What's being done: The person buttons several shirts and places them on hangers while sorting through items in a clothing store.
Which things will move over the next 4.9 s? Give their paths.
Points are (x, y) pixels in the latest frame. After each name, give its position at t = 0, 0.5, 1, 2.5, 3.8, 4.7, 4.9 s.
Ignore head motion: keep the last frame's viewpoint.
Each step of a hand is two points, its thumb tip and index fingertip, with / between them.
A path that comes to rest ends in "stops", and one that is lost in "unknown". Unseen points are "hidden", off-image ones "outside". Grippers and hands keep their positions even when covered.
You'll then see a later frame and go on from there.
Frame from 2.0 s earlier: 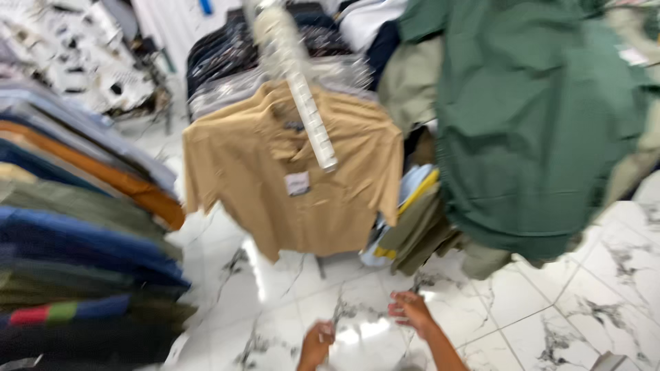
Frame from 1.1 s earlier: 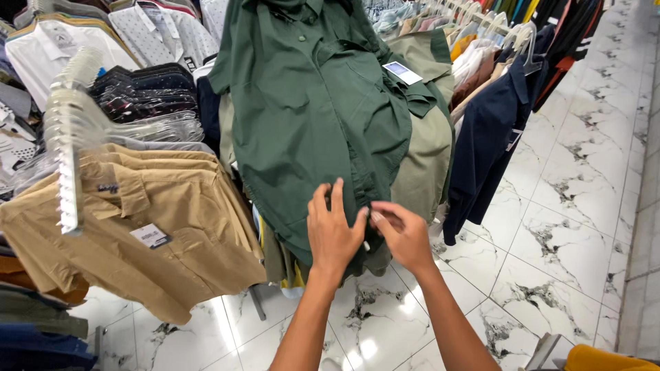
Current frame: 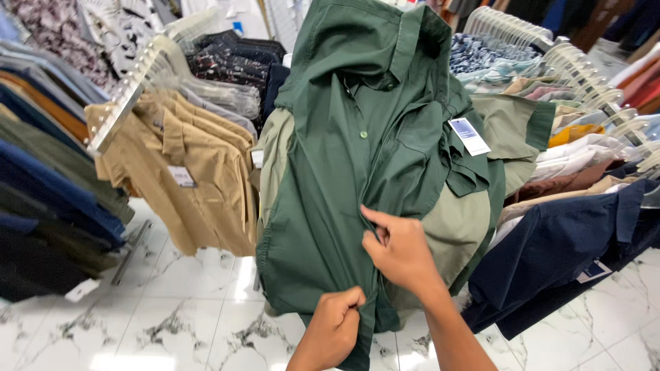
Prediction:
dark green button-up shirt: (361, 165) (372, 168) (373, 167) (381, 168) stops
left hand: (355, 307)/(342, 312) (379, 283)/(379, 281) (380, 201)/(376, 198) (394, 229)/(397, 227) (388, 221)/(395, 215) (394, 214)/(401, 212) (392, 212)/(398, 208)
right hand: (368, 234)/(360, 207) (392, 308)/(380, 281) (393, 213)/(408, 201) (401, 238)/(409, 236) (396, 230)/(402, 220) (398, 224)/(401, 216) (398, 222)/(402, 213)

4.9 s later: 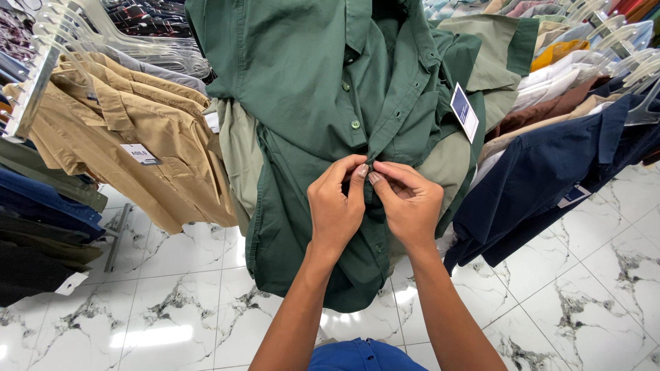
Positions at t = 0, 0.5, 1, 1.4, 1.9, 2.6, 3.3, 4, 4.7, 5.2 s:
dark green button-up shirt: (345, 113) (345, 115) (345, 116) (347, 114) (345, 118) (342, 128) (347, 158) (353, 156) stops
left hand: (362, 163)/(368, 158) (359, 163)/(364, 160) (361, 165)/(369, 169) (361, 167)/(369, 164) (362, 172)/(361, 167) (361, 231)/(337, 205) (392, 325)/(399, 323) (352, 200)/(354, 188) (381, 196)/(385, 190) (384, 201)/(385, 189)
right hand: (371, 173)/(374, 163) (372, 172)/(372, 162) (372, 174)/(375, 162) (370, 178)/(376, 164) (375, 177)/(373, 172) (357, 215)/(371, 185) (386, 207)/(389, 194) (387, 196)/(391, 195) stops

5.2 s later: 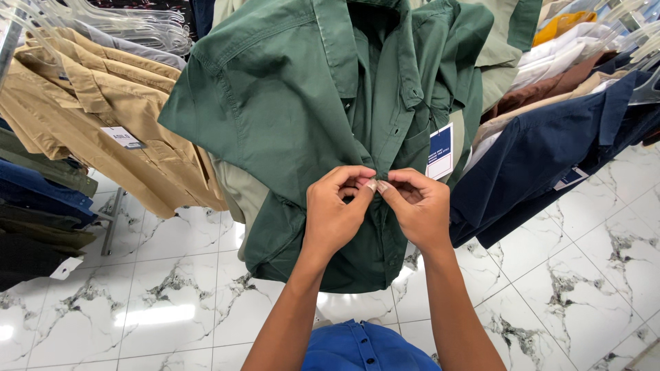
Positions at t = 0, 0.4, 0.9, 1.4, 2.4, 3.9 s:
left hand: (372, 186)/(374, 174) (370, 182)/(373, 173) (373, 180)/(375, 172) (370, 175)/(372, 168) (369, 171)/(374, 163) (361, 171)/(366, 163)

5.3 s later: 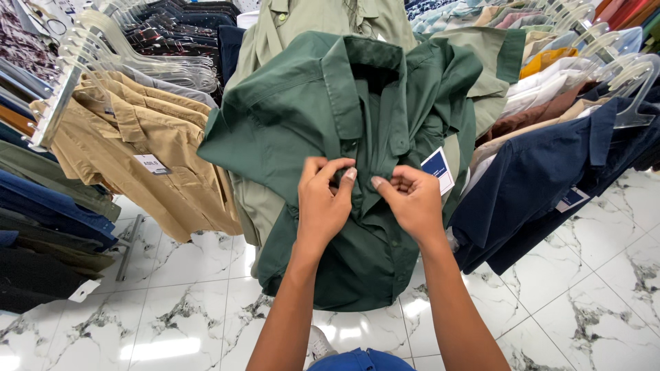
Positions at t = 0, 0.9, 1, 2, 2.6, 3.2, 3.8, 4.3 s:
clear plastic hanger: hidden hidden hidden hidden hidden (132, 29) (152, 26) (138, 70)
left hand: (347, 170)/(353, 155) (325, 174)/(318, 144) (308, 197)/(307, 171) outside (78, 27)/(72, 13) (72, 11)/(65, 2) (55, 11)/outside (86, 77)/(81, 63)
right hand: (377, 177)/(380, 173) (324, 208)/(337, 216) (300, 227)/(299, 227) (133, 77)/(126, 69) (109, 37)/(110, 25) (100, 17)/(107, 20) (133, 17)/(140, 19) (139, 49)/(157, 61)

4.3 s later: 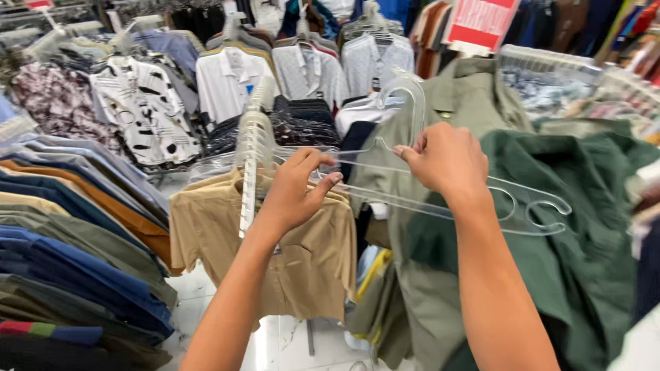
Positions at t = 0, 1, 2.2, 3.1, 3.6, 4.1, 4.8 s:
dark green button-up shirt: (552, 242) (564, 253) outside outside outside outside outside
clear plastic hanger: (397, 170) (605, 246) outside outside outside outside outside
left hand: (338, 177)/(337, 165) (560, 170)/(541, 153) outside outside outside outside outside
right hand: (404, 152)/(414, 161) (606, 198)/(588, 174) outside outside outside outside outside

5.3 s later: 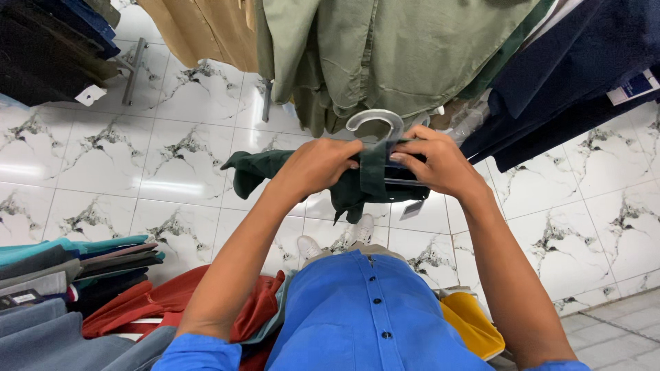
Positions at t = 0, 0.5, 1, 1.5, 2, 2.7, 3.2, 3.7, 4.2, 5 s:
dark green button-up shirt: (345, 183) (316, 176) (328, 155) (299, 152) (211, 141) (113, 43) outside outside outside (184, 19)
clear plastic hanger: (384, 165) (344, 150) (318, 133) (299, 131) (225, 117) (129, 0) outside outside outside outside
left hand: (351, 163)/(365, 149) (302, 150)/(318, 145) (276, 142)/(290, 133) (260, 143)/(273, 130) (187, 113)/(198, 106) outside outside outside outside (136, 48)/(119, 48)
right hand: (397, 154)/(393, 155) (430, 142)/(416, 124) (433, 130)/(424, 112) (343, 145)/(350, 106) (202, 86)/(193, 57) outside outside outside outside (221, 44)/(237, 52)

